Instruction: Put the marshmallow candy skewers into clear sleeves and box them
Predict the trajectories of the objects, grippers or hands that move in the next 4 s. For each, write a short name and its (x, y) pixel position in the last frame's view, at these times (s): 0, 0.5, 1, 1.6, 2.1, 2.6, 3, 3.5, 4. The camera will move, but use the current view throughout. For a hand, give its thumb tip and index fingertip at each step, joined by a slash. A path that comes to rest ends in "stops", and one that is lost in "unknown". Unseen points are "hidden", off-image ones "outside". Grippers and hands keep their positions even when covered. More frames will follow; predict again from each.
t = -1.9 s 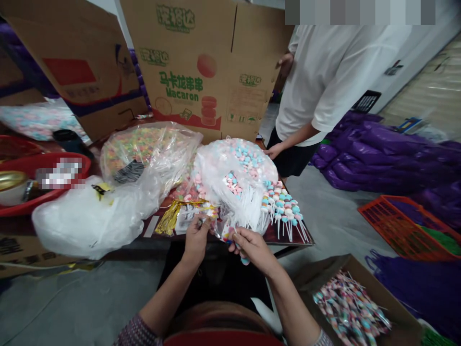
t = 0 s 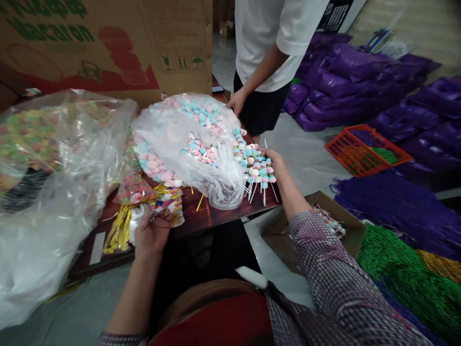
marshmallow candy skewer: (269, 165) (268, 162) (257, 151) (248, 156) (251, 151) (269, 142) (216, 190) (201, 207) (225, 232)
clear printed candy sleeve: (161, 210) (163, 211) (162, 213) (161, 215) (162, 213) (165, 211) (162, 196) (170, 211) (174, 208)
pile of marshmallow skewers: (256, 166) (250, 166) (248, 163) (242, 170) (242, 168) (236, 165) stops
left hand: (150, 203)/(153, 210) (153, 205)/(155, 211) (151, 207)/(152, 209) (151, 208)/(151, 212) (158, 207)/(157, 206) (156, 200)/(157, 207) (155, 197)/(157, 205) (158, 200)/(157, 206) (158, 201)/(155, 208)
right hand: (263, 149)/(262, 154) (268, 145)/(265, 149) (252, 132)/(252, 138) (244, 139)/(243, 146) (249, 137)/(246, 142) (280, 123)/(275, 129) (248, 188)/(250, 187) (232, 202)/(235, 202) (234, 195)/(228, 204)

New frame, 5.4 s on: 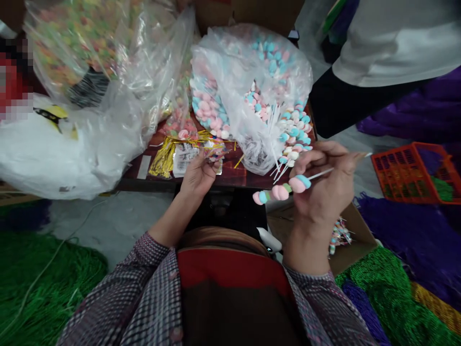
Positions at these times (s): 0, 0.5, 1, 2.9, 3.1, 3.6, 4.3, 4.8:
marshmallow candy skewer: (282, 191) (251, 160) (249, 155) (257, 137) (248, 142) (250, 135) (255, 136) (256, 139)
clear printed candy sleeve: (215, 153) (217, 157) (212, 158) (221, 161) stops
right hand: (353, 144)/(312, 146) (336, 154)/(301, 147) (311, 156)/(289, 153) (234, 161)/(231, 158) (234, 160)/(233, 174) (246, 165)/(234, 158) (245, 166)/(234, 160) (246, 167)/(235, 165)

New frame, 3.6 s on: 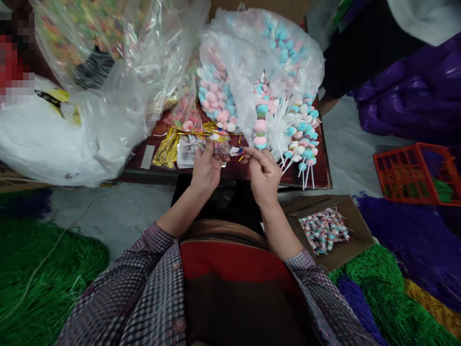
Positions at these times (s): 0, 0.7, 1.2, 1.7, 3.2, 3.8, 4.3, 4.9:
marshmallow candy skewer: (260, 126) (265, 127) (266, 130) (262, 137) (272, 136) (267, 138) (274, 124) (242, 131)
clear printed candy sleeve: (225, 150) (226, 151) (227, 152) (230, 153) (232, 150) (233, 156) (233, 149) (214, 146)
left hand: (211, 131)/(213, 139) (212, 132)/(211, 140) (212, 133)/(214, 140) (220, 142)/(218, 143) (222, 137)/(216, 145) (235, 148)/(228, 152) (220, 138)/(225, 145) (206, 137)/(201, 139)
right hand: (253, 157)/(242, 150) (252, 158)/(241, 151) (253, 160)/(242, 157) (251, 155)/(246, 146) (253, 155)/(250, 148) (252, 157)/(247, 170) (256, 156)/(251, 146) (245, 152)/(237, 149)

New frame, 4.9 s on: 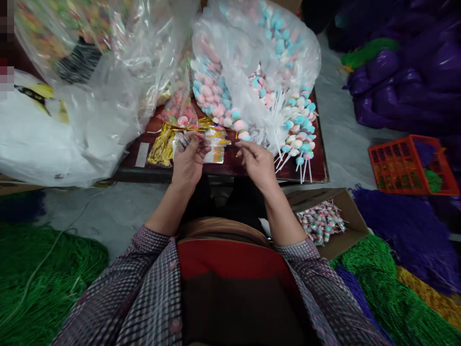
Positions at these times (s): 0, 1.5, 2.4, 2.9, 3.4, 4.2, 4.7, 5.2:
marshmallow candy skewer: (238, 126) (223, 135) (229, 131) (245, 147) (252, 153) (250, 157) (254, 118) (230, 141)
clear printed candy sleeve: (210, 142) (223, 153) (202, 149) (205, 145) (209, 148) (209, 147) (228, 159) (232, 173)
left hand: (202, 133)/(197, 135) (219, 148)/(213, 159) (186, 130)/(196, 156) (187, 129)/(196, 154) (194, 132)/(197, 155) (195, 132)/(199, 156) (209, 149)/(207, 163) (227, 163)/(220, 173)
right hand: (243, 148)/(234, 144) (239, 148)/(242, 166) (246, 142)/(243, 146) (262, 160)/(260, 161) (275, 160)/(274, 161) (271, 167)/(272, 168) (244, 153)/(243, 150) (232, 170)/(234, 169)

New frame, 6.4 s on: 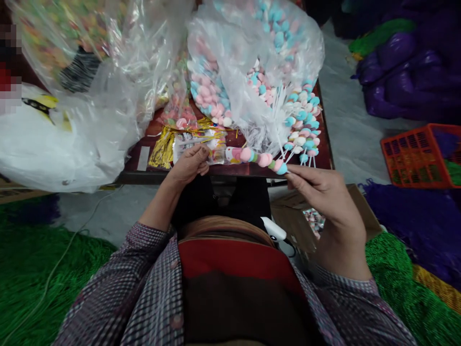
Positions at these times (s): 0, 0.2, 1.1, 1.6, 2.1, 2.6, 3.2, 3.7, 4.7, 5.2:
marshmallow candy skewer: (261, 160) (260, 162) (229, 153) (228, 152) (227, 135) (218, 146) (226, 129) (224, 119) (246, 159) (247, 151)
clear printed candy sleeve: (220, 153) (221, 156) (214, 142) (218, 138) (224, 125) (214, 139) (226, 131) (228, 134) (246, 159) (247, 151)
left hand: (208, 147)/(206, 156) (209, 148)/(206, 158) (215, 126)/(223, 133) (232, 145)/(237, 146) (210, 143)/(221, 124) (232, 134)/(232, 141) (234, 149)/(232, 159) (215, 132)/(230, 139) (251, 177)/(236, 192) (243, 165)/(238, 176)
right hand: (285, 176)/(277, 173) (286, 172)/(285, 171) (251, 171)/(248, 166) (238, 176)/(232, 171) (238, 176)/(230, 174) (230, 174)/(227, 176) (236, 168)/(230, 172) (235, 170)/(228, 173) unknown

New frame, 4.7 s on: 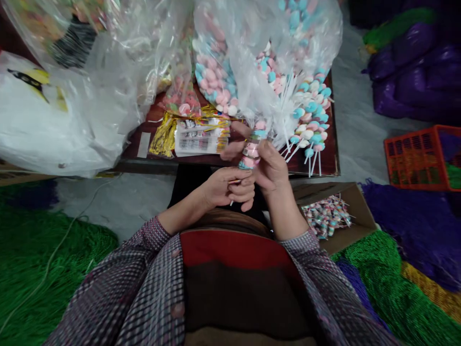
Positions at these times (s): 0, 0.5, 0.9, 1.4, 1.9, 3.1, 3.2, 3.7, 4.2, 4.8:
marshmallow candy skewer: (253, 149) (254, 140) (240, 130) (200, 112) (180, 106) (175, 109) (175, 110) (176, 109) (178, 108) (199, 114)
clear printed candy sleeve: (253, 149) (254, 140) (240, 130) (200, 112) (180, 106) (175, 109) (175, 110) (176, 109) (178, 108) (199, 114)
gold twist tie: hidden hidden hidden hidden hidden hidden (241, 160) (241, 160) (244, 161) (250, 148)
left hand: (258, 167)/(240, 183) (249, 155)/(242, 167) (231, 146)/(226, 155) (202, 127)/(203, 141) (189, 123)/(192, 137) (182, 121)/(186, 135) (181, 121)/(186, 135) (183, 123)/(187, 135) (187, 121)/(189, 135) (205, 129)/(205, 141)

